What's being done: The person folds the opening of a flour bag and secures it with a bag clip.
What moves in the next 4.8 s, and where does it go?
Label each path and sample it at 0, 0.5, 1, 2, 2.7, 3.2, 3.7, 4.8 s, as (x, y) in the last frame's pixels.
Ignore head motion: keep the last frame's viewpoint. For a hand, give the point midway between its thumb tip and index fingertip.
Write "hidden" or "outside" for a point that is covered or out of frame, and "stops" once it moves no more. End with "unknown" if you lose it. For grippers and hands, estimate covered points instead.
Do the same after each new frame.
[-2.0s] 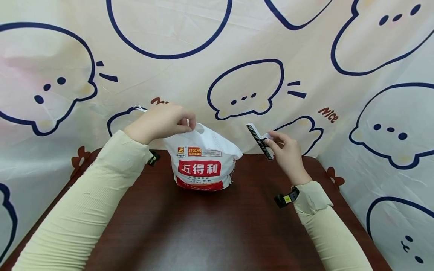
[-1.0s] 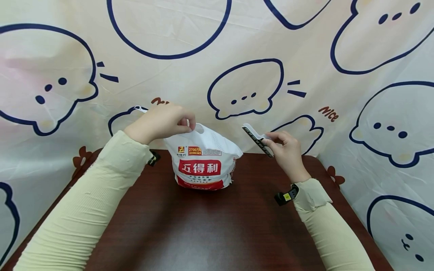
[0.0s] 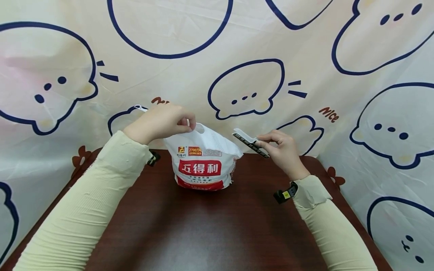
black and white bag clip: (252, 143) (248, 145) (245, 147) (242, 148) (237, 149) (235, 149) (232, 149) (226, 147)
right hand: (252, 141) (248, 142) (244, 144) (241, 144) (236, 144) (234, 143) (231, 143) (226, 141)

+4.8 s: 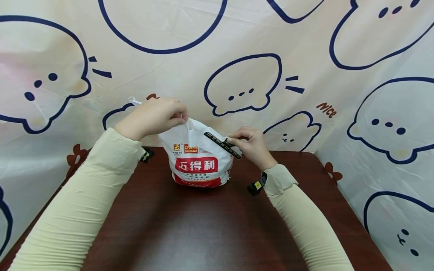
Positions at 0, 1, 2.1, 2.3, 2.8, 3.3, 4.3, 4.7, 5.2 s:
left hand: (179, 122) (180, 122) (178, 124) (178, 124) (179, 124) (177, 127) (174, 128) (168, 133) (159, 142)
right hand: (223, 138) (220, 137) (221, 138) (221, 138) (222, 138) (222, 139) (229, 138) (235, 139) (240, 145)

